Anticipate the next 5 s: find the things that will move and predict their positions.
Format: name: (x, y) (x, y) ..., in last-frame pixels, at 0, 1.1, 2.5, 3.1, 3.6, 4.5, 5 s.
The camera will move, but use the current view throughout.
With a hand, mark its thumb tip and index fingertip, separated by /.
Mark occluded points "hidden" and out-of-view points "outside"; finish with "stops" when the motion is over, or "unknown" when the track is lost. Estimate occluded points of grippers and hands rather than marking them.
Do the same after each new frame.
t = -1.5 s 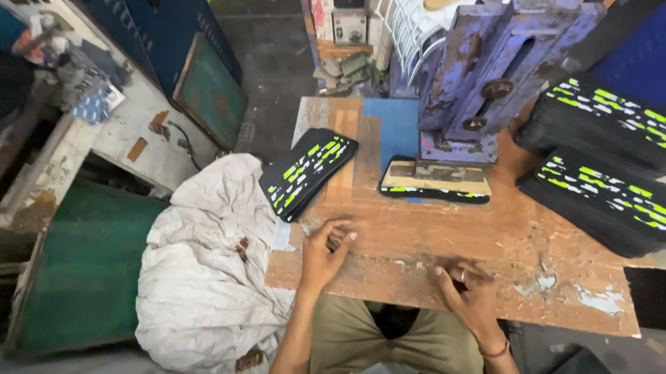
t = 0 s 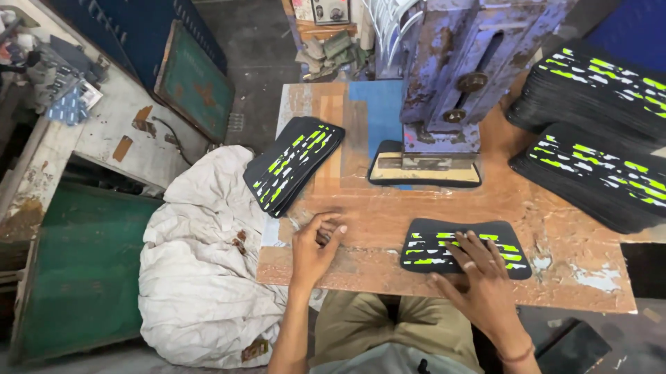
black panel with neon green and white print: (425, 179) (423, 171) (349, 250) (290, 150) (291, 167) stops
black panel with neon green and white print: (464, 249) (455, 235) (417, 179) (417, 179) (417, 179) (424, 178) (344, 249)
black panel with neon green and white print: (601, 170) (601, 170) (601, 170) (529, 193) (452, 239) (455, 235) (430, 184)
left hand: (344, 228)/(338, 215) (376, 177)/(381, 169) (321, 249)/(320, 247) (267, 166)/(249, 145) (344, 225)/(337, 205) (382, 192)/(383, 177) (311, 256)/(309, 258)
right hand: (435, 278)/(449, 245) (416, 274)/(429, 239) (408, 267)/(413, 234) (530, 217)/(530, 202) (421, 267)/(431, 237) (417, 268)/(428, 236) (376, 213)/(392, 178)

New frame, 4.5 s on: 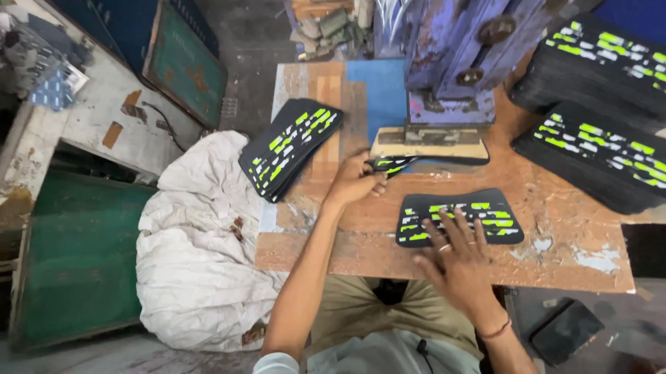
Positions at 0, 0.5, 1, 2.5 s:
black panel with neon green and white print: (427, 160) (344, 234) (343, 234) (287, 140)
black panel with neon green and white print: (459, 219) (433, 166) (417, 164) (420, 161)
black panel with neon green and white print: (599, 149) (599, 149) (599, 149) (573, 140)
left hand: (383, 176)/(383, 160) (310, 243)/(308, 245) (312, 240)/(311, 238) (325, 204)/(319, 187)
right hand: (419, 253)/(431, 220) (376, 197)/(393, 161) (362, 203)/(373, 165) (562, 161)/(598, 130)

